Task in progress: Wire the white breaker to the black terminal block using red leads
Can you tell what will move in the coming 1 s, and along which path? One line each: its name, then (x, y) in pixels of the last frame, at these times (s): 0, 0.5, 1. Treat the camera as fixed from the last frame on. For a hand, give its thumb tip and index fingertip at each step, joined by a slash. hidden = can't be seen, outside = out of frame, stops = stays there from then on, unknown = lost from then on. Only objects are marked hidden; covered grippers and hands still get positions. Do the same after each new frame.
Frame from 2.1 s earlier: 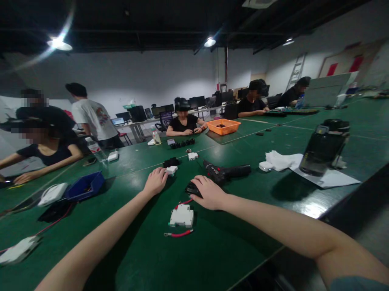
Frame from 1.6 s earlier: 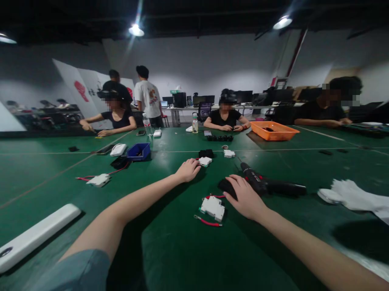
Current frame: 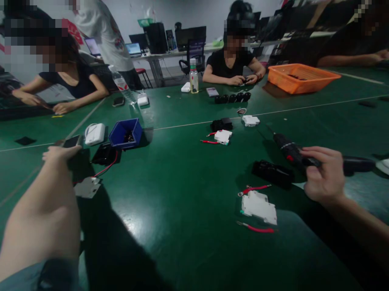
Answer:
smartphone: (73, 140) (62, 149) hidden
right hand: (306, 168)/(301, 155) (312, 170)/(303, 159) (321, 178)/(306, 169)

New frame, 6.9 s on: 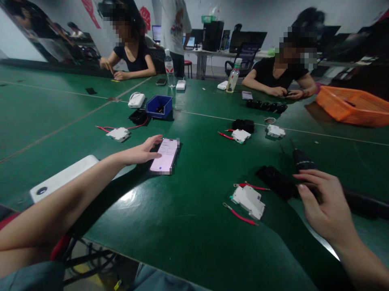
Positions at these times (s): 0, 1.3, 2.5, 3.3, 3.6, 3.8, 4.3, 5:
smartphone: (165, 155) (165, 156) (156, 137) stops
left hand: (163, 155)/(164, 136) (166, 157)/(159, 137) (158, 150)/(142, 142) (158, 150)/(143, 146) unknown

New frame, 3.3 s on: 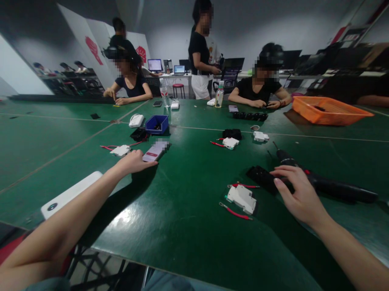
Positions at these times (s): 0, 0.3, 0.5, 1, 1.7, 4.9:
smartphone: (156, 151) (155, 151) (155, 151) (155, 151) (156, 150) (119, 129)
right hand: (276, 179)/(271, 175) (275, 179)/(271, 175) (275, 179)/(271, 175) (275, 179)/(271, 175) (276, 179)/(271, 175) (268, 186)/(266, 171)

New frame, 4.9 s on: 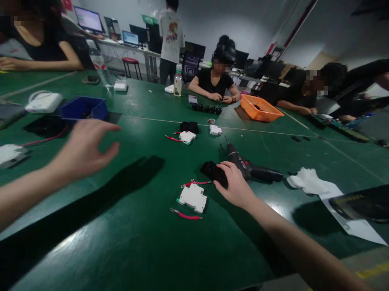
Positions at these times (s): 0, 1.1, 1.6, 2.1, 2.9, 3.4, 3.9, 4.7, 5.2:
white circuit breaker: (193, 197) (191, 200) (190, 198) (197, 192) (207, 185) (207, 187) (203, 191) (195, 196) (192, 194)
short red lead: (186, 216) (186, 216) (187, 211) (184, 203) (183, 186) (184, 190) (182, 195) (179, 198) hidden
left hand: (122, 143)/(122, 130) (182, 218)/(187, 196) (177, 211)/(187, 192) (178, 208)/(190, 187) (172, 193)/(175, 190) (175, 196)/(177, 194) (175, 201)/(176, 198) (174, 204)/(176, 199) (178, 206)/(180, 199)
right hand: (217, 181)/(216, 166) (211, 191)/(217, 194) (212, 193)/(215, 192) (205, 201)/(204, 192) (214, 195)/(214, 185) (214, 196)/(214, 185) (214, 199)/(209, 188) (203, 207)/(200, 194) (243, 179)/(233, 159)

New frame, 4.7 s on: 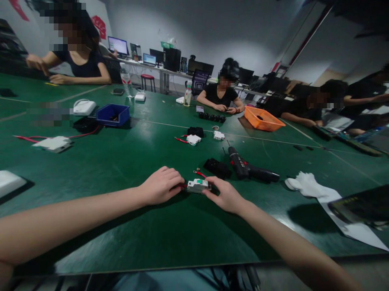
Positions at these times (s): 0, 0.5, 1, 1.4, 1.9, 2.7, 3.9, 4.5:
white circuit breaker: (198, 186) (195, 184) (173, 165) (168, 160) (167, 161) (169, 163) (172, 168) (172, 172)
short red lead: (201, 174) (201, 174) (201, 174) (201, 174) (201, 174) (201, 174) (201, 174) (201, 186)
black and red cordless drill: (240, 166) (237, 161) (241, 166) (250, 154) (217, 186) (210, 190) (241, 167) (243, 167)
left hand: (181, 188)/(183, 185) (184, 188)/(186, 184) (160, 168)/(162, 164) (156, 163)/(159, 160) (156, 165)/(157, 162) (157, 165)/(159, 163) (161, 170)/(163, 166) (162, 172)/(165, 170)
right hand: (205, 192)/(203, 182) (239, 173)/(231, 155) (243, 175)/(243, 168) (244, 166)/(246, 160) (201, 208)/(194, 202) (193, 210)/(192, 206) (248, 173)/(245, 167) (203, 194)/(199, 184)

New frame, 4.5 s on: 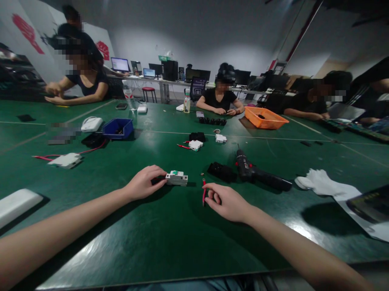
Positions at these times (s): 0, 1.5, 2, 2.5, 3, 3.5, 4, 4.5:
white circuit breaker: (176, 179) (178, 183) (178, 183) (179, 184) stops
left hand: (167, 180)/(169, 177) (167, 184)/(171, 181) (167, 184)/(171, 182) (167, 185)/(172, 182) (168, 185)/(172, 182) (169, 187)/(173, 184) (169, 188)/(172, 185) (167, 189)/(172, 182)
right hand: (209, 199)/(204, 189) (209, 192)/(208, 192) (208, 192)/(208, 192) (208, 192)/(205, 192) (207, 191)/(204, 191) (205, 193)/(203, 193) (203, 196)/(201, 196) (208, 197)/(206, 192)

